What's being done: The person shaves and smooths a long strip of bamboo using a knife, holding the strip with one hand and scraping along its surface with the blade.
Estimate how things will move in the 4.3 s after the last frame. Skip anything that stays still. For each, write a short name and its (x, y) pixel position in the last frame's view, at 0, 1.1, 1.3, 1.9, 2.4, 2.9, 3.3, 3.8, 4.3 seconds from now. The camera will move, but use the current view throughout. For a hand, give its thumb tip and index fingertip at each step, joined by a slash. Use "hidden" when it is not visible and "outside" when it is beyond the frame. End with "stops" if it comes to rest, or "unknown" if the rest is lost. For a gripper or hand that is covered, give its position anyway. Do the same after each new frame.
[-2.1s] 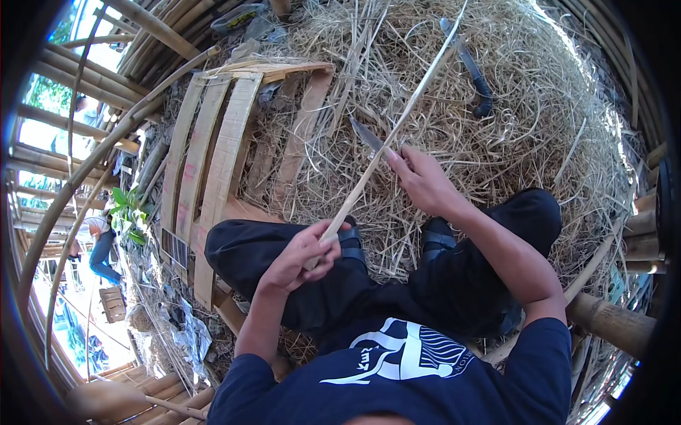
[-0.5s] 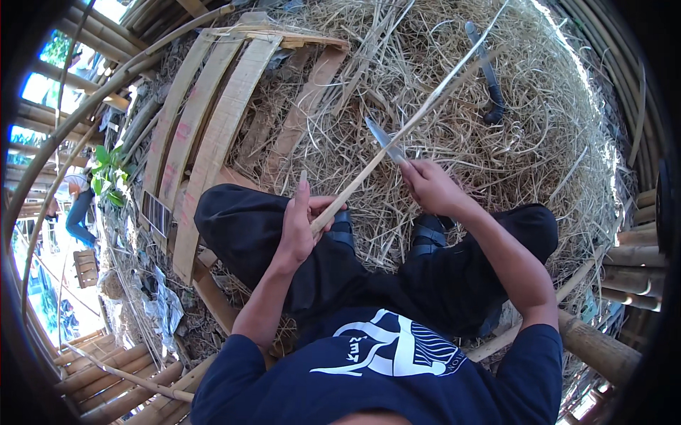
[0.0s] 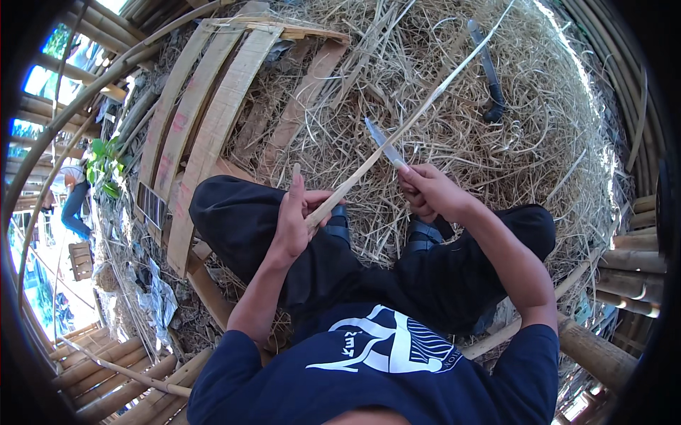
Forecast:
long pale bamboo strip: (401, 131) (396, 134) (397, 133) (403, 121) (420, 115) (427, 115) (448, 106) (467, 97) (464, 83)
black-handled knife with shiny blade: (399, 163) (397, 179) (395, 183) (388, 156) (394, 147) (400, 141) (414, 136) (438, 126) (445, 118)
thin bamboo sliver: (447, 92) hidden hidden (456, 86) (489, 58) (518, 67) (535, 73) (557, 84) (537, 85)
left hand: (290, 173)/(340, 199) (285, 170)/(347, 196) (294, 173)/(343, 191) (314, 169)/(352, 187) (298, 157)/(341, 135) (282, 179)/(336, 119) (334, 189)/(375, 119) (374, 175)/(403, 116) (344, 149)/(398, 106)
right hand: (402, 164)/(415, 189) (401, 178)/(417, 203) (397, 184)/(414, 208) (397, 163)/(402, 171) (405, 149)/(400, 164) (403, 155)/(401, 150) (404, 154)/(421, 157) (431, 124)/(440, 157) (432, 122)/(455, 126)

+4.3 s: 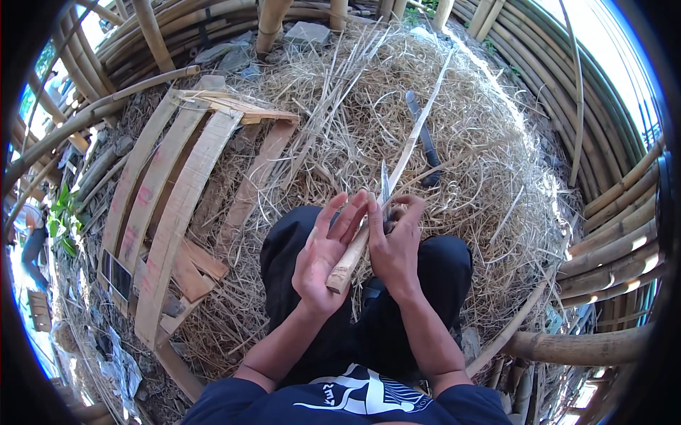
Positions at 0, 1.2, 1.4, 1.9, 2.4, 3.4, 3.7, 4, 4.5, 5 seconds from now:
black-handled knife with shiny blade: (385, 197) (377, 187) (375, 185) (372, 182) (375, 188) (381, 189) (380, 193) (378, 195) (377, 196) (374, 199)
thin bamboo sliver: (463, 156) (475, 175) (476, 168) (475, 161) (477, 162) (474, 161) (476, 166) (478, 165) (468, 159) (469, 146)
left hand: (304, 238)/(344, 194) (367, 241)/(358, 223) (355, 228)/(359, 219) (348, 221)/(357, 215) (345, 220)/(353, 210) (351, 231)/(361, 214) (346, 228)/(353, 210) (342, 228)/(349, 210) (354, 222)/(349, 206) (362, 242)/(360, 216)
right hand: (374, 202)/(395, 201) (367, 180)/(370, 197) (365, 177)/(372, 195) (362, 184)/(372, 191) (367, 186)/(374, 190) (373, 188)/(383, 197) (370, 198)/(382, 200) (370, 204)/(380, 200) (366, 203)/(378, 193) (378, 218)/(391, 186)

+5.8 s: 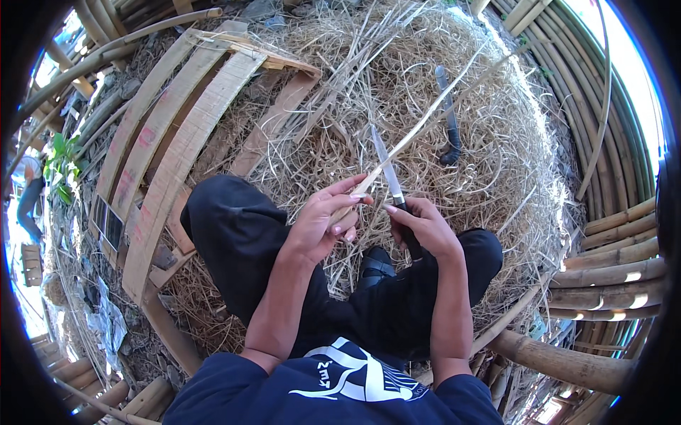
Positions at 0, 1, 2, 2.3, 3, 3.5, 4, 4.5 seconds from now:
long pale bamboo strip: (404, 142) (390, 146) (389, 147) (379, 146) (363, 141) (369, 142) (354, 146) (352, 150)
black-handled knife with shiny blade: (395, 188) (370, 186) (360, 188) (357, 191) (351, 167) (351, 174) stops
thin bamboo sliver: (466, 91) hidden hidden hidden (279, 43) (285, 46) (251, 63) (230, 99)
left hand: (354, 198)/(364, 177) (339, 186)/(331, 201) (339, 188)/(325, 176) (380, 120)/(358, 115) (325, 108)/(329, 136) (322, 113)/(332, 141) (289, 130)/(295, 164) (260, 182)/(266, 220)
right hand: (389, 206)/(394, 222) (377, 192)/(374, 215) (358, 201)/(360, 223) (353, 196)/(356, 219) (356, 180)/(357, 196) (354, 190)/(362, 197) stops

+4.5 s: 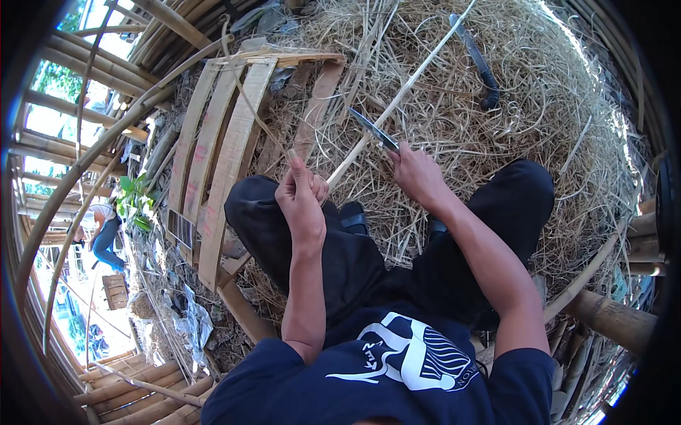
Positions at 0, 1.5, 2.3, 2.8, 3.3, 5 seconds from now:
long pale bamboo strip: (384, 116) (385, 125) (394, 113) (429, 110) (430, 113) (402, 77)
black-handled knife with shiny blade: (385, 139) (385, 163) (381, 154) (437, 50) (436, 75) (420, 134)
thin bamboo sliver: (247, 101) (243, 109) (266, 117) (239, 205) hidden hidden
left hand: (290, 159)/(306, 191) (298, 151)/(325, 162) (293, 176)/(314, 209) (238, 211)/(280, 235) (321, 113)/(300, 111) (391, 169)/(386, 183)
right hand: (393, 154)/(405, 158) (391, 169)/(409, 168) (389, 158)/(410, 156) (443, 57)/(461, 74) (439, 84)/(457, 102) (426, 149)/(444, 156)

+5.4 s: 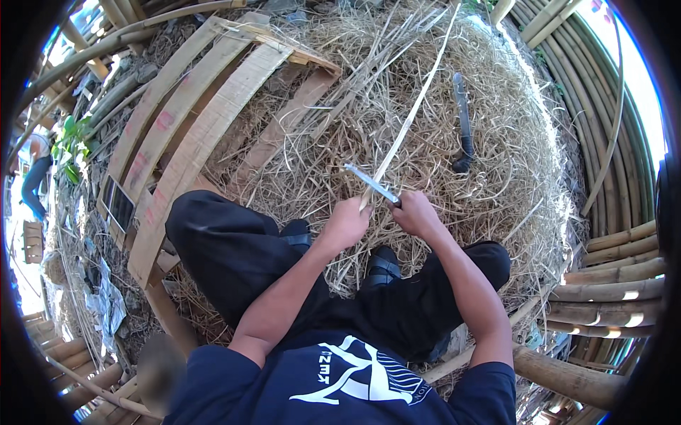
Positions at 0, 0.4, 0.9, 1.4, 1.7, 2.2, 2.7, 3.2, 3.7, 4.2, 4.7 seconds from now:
long pale bamboo strip: (405, 127) (410, 139) (405, 140) (411, 143) (421, 149) (407, 143) (404, 147) (402, 156) (404, 137) (402, 140) (412, 146)
black-handled knife with shiny blade: (383, 191) (388, 189) (382, 197) (383, 197) (442, 159) (377, 195) (373, 199) (447, 149) (373, 183) (375, 192) (442, 152)
left hand: (372, 206)/(363, 211) (396, 217)/(387, 220) (384, 216)/(371, 228) (375, 206)/(367, 218) (375, 224)/(361, 240) (370, 207)/(360, 218) (365, 204)/(356, 212) (356, 222)/(345, 235) (361, 203)/(348, 213) (367, 198)/(359, 199) (364, 216)/(350, 217)
right hand: (394, 205)/(402, 209) (395, 206)/(403, 205) (395, 209)/(402, 208) (396, 198)/(401, 200) (435, 176)/(440, 180) (394, 210)/(398, 211) (388, 201)/(391, 205) (442, 167)/(445, 173) (387, 201)/(390, 201) (389, 197)/(393, 199) (439, 168)/(440, 172)

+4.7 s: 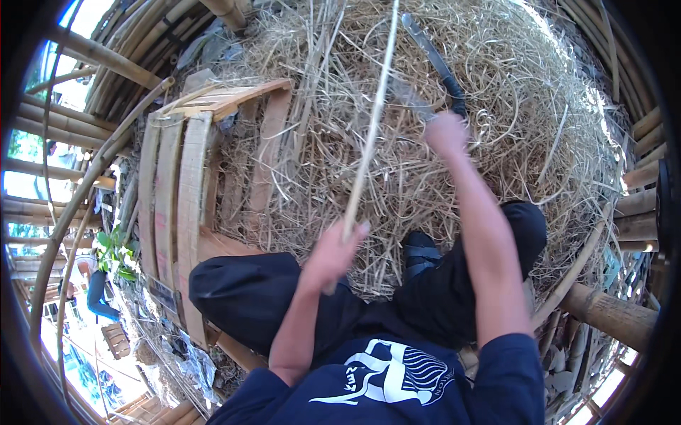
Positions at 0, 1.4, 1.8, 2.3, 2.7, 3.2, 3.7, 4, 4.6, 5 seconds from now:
long pale bamboo strip: (373, 127) (360, 125) (360, 118) (360, 117) (356, 111) (357, 115) (354, 127) (357, 118) (359, 118) (376, 121)
black-handled knife with shiny blade: (421, 108) (402, 116) (357, 159) (352, 191) (365, 181) (357, 198) (426, 95) (346, 162) (365, 189) (406, 131)
left hand: (354, 225)/(346, 230) (352, 224)/(346, 234) (356, 216)/(351, 223) (351, 212)/(352, 225) (348, 209)/(348, 218) (348, 213)/(345, 217) (339, 240)/(335, 246) (345, 221)/(340, 232) (352, 209)/(348, 218) (352, 225)/(349, 233)
right hand: (425, 127)/(430, 130) (409, 134)/(416, 136) (371, 171)/(377, 171) (369, 199)/(375, 197) (382, 194)/(391, 191) (373, 202)/(382, 199) (428, 120)/(438, 121) (363, 170)/(369, 169) (376, 189)/(384, 187) (403, 140)/(412, 139)

